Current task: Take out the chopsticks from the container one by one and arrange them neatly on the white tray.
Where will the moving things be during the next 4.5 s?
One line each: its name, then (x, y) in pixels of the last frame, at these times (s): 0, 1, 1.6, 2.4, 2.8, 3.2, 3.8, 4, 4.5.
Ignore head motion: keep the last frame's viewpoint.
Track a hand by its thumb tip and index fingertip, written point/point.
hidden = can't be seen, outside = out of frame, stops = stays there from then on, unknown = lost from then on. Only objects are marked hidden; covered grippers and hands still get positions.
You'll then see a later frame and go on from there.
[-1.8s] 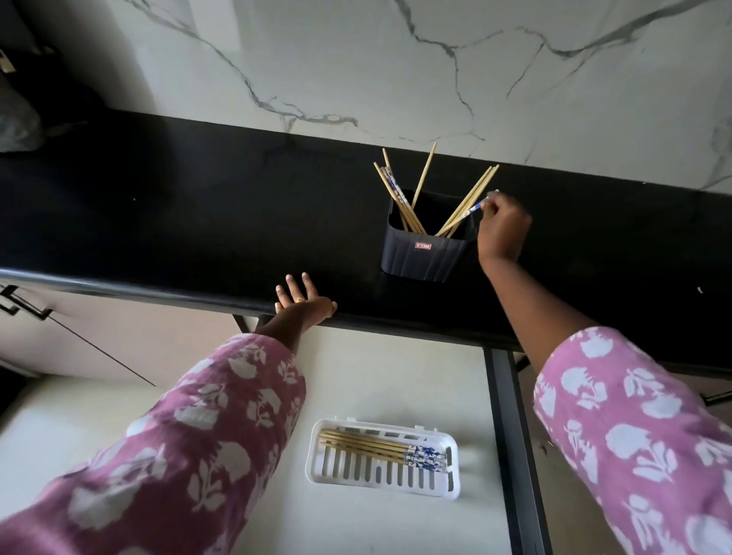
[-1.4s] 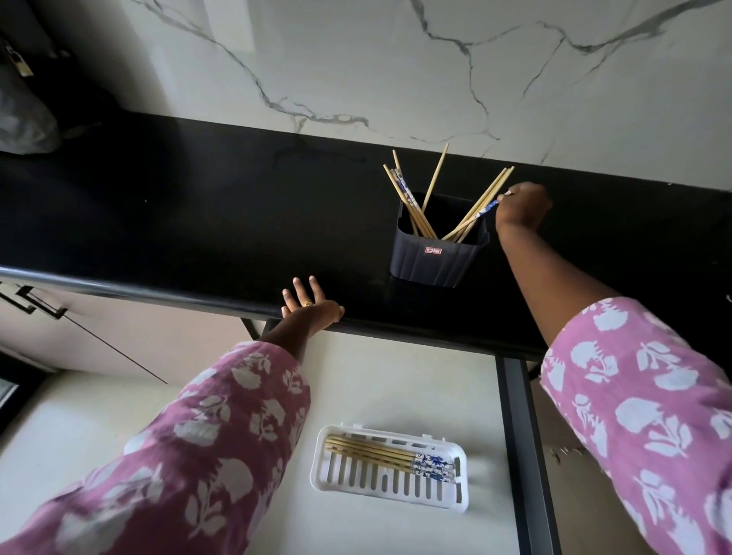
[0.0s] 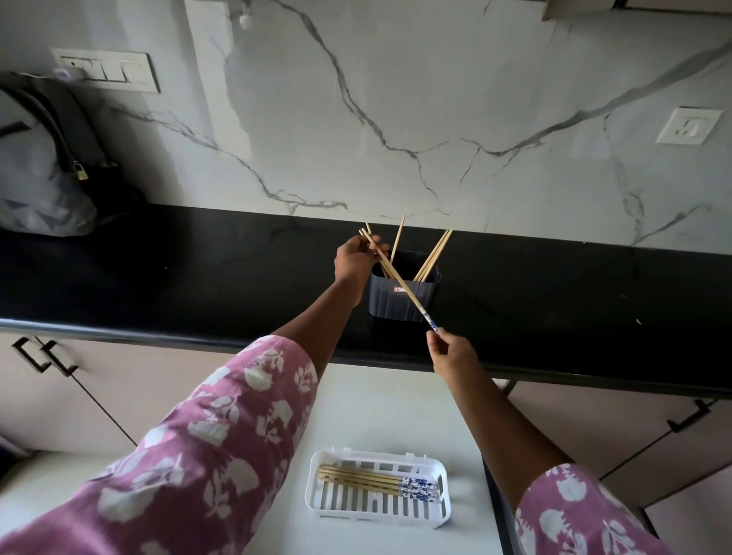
wooden chopstick with blue-patterned end: (403, 285) (368, 384) (367, 489) (369, 488) (373, 495) (370, 495) (375, 513) stops
left hand: (371, 252)/(380, 243) (322, 303)/(321, 299) (341, 340)/(310, 320) (343, 336)/(315, 327) (343, 336)/(314, 325) (343, 337)/(314, 323) stops
right hand: (439, 327)/(433, 332) (368, 390)/(368, 391) (367, 474)/(367, 484) (369, 478)/(368, 489) (378, 481)/(373, 489) (387, 474)/(377, 480) (400, 272)/(400, 277) (397, 252)/(399, 256) (391, 261)/(393, 260)

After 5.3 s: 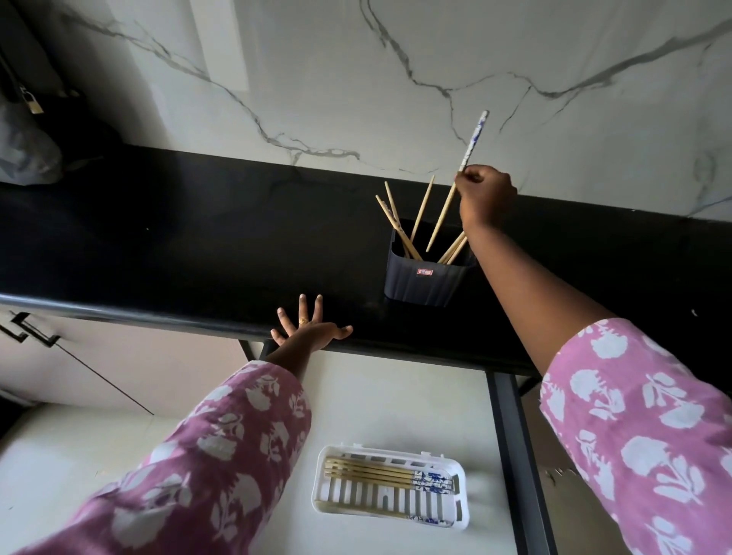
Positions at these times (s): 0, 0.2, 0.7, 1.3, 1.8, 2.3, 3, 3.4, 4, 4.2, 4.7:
wooden chopstick with blue-patterned end: (457, 181) (486, 183) (452, 273) (423, 288) (402, 347) (381, 479) (382, 494) (385, 501) stops
left hand: (352, 324)/(319, 301) (352, 325)/(320, 299) (424, 255)/(420, 244) (409, 249)/(413, 260) (360, 279)/(355, 291) (349, 312)/(301, 304) (355, 328)/(303, 299) stops
right hand: (460, 176)/(461, 174) (495, 179)/(492, 178) (472, 280)/(474, 285) (428, 295)/(434, 290) (395, 357)/(400, 349) (386, 484)/(383, 488) (386, 485)/(382, 495) (405, 385)/(396, 381) (411, 230)/(415, 234) (408, 234)/(406, 237) (413, 237)/(410, 238)

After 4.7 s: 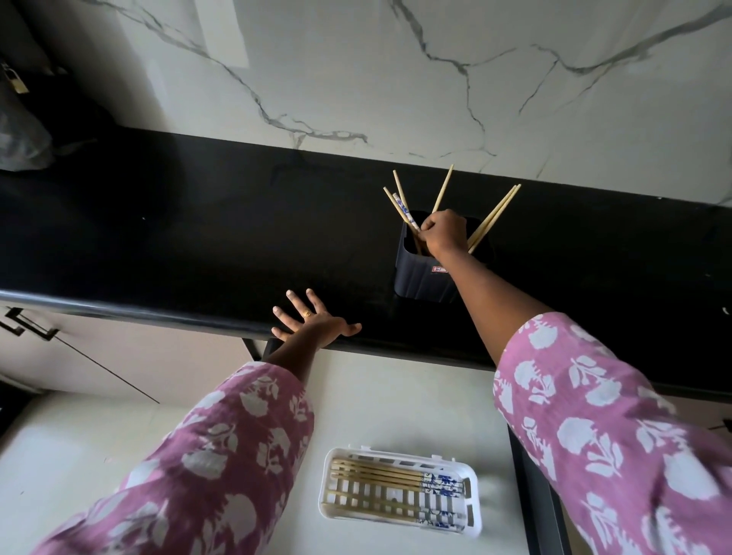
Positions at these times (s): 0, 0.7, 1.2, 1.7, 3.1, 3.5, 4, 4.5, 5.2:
wooden chopstick with blue-patterned end: (416, 229) (525, 213) (482, 295) (439, 316) (393, 493) (397, 504) hidden hidden hidden
wooden chopstick with blue-patterned end: (406, 221) (406, 221) (406, 221) (406, 221) (406, 221) (406, 221) (406, 221) (414, 230) (501, 146)
left hand: (362, 326)/(308, 292) (368, 316)/(347, 297) (449, 268)/(442, 255) (426, 271)/(421, 284) (350, 334)/(312, 292) (349, 327)/(312, 301) (349, 328)/(312, 299) (350, 332)/(311, 294) (350, 326)/(313, 299)
right hand: (426, 229)/(422, 231) (537, 208)/(541, 208) (500, 296)/(503, 304) (441, 324)/(453, 315) (393, 485)/(391, 485) (405, 352)/(406, 358) (430, 237)/(434, 233) (443, 236)/(440, 237) (479, 168)/(488, 162)

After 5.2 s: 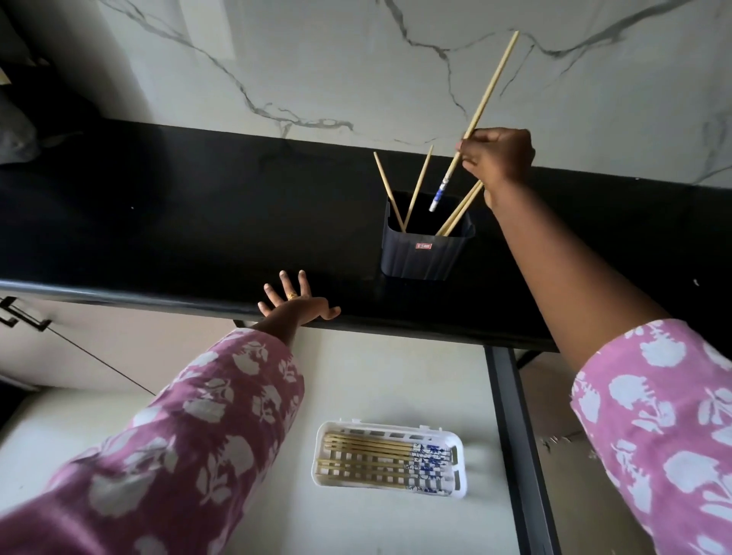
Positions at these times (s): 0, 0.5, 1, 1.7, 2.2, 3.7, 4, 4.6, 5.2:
wooden chopstick with blue-patterned end: (474, 121) (394, 292) (383, 455) (384, 465) hidden hidden hidden hidden hidden
wooden chopstick with blue-patterned end: (391, 196) (391, 196) (391, 196) (391, 196) (391, 196) (402, 177) (431, 131) (404, 260) (379, 455)
right hand: (456, 144)/(465, 139) (392, 312)/(392, 301) (401, 452)/(397, 461) (391, 416)/(381, 423) (423, 230)/(421, 233) (402, 192)/(410, 187) (424, 148)/(426, 153) (398, 282)/(402, 274) (386, 449)/(389, 457)

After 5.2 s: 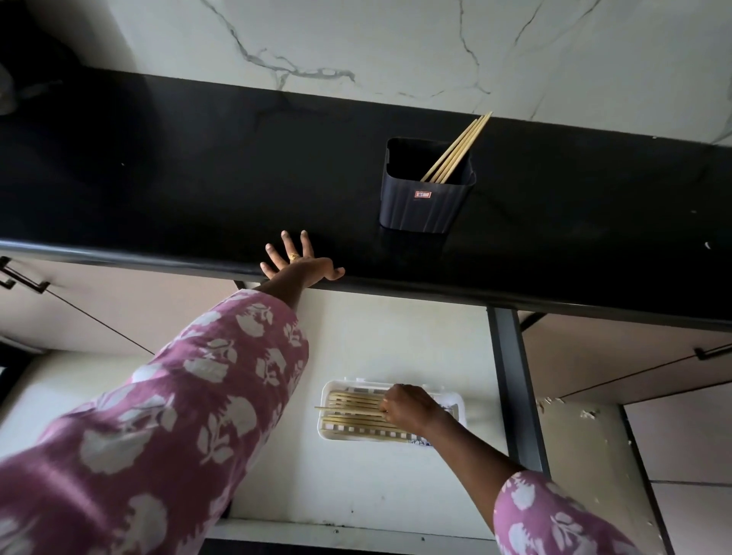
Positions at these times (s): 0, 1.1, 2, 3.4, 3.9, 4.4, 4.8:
wooden chopstick with blue-patterned end: hidden hidden (463, 150) (459, 154) (478, 137) (520, 108) (412, 244)
right hand: (389, 406)/(391, 414) (388, 410)/(388, 402) (430, 232)/(432, 245) (454, 155)/(462, 159) (488, 142)/(491, 138) (514, 108)/(512, 109) (409, 247)/(410, 242)

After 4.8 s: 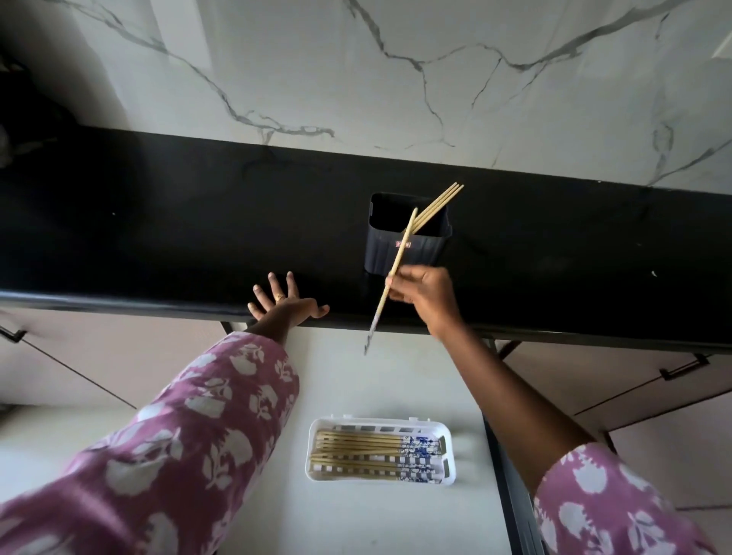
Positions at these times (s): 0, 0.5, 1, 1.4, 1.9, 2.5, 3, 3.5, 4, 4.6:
wooden chopstick with blue-patterned end: (390, 281) (375, 428) (377, 450) (377, 446) (376, 449) hidden hidden hidden hidden hidden
wooden chopstick with blue-patterned end: (432, 209) (432, 209) (432, 209) (432, 209) (432, 209) (432, 209) (433, 206) (450, 163) (418, 220) (386, 435)
right hand: (388, 284)/(389, 280) (367, 425)/(360, 424) (365, 455)/(374, 463) (376, 453)/(374, 453) (411, 286)/(409, 284) (456, 190)/(466, 202) (448, 186)/(456, 192) (486, 120)/(478, 127) (447, 168)/(445, 165) (344, 426)/(342, 429)

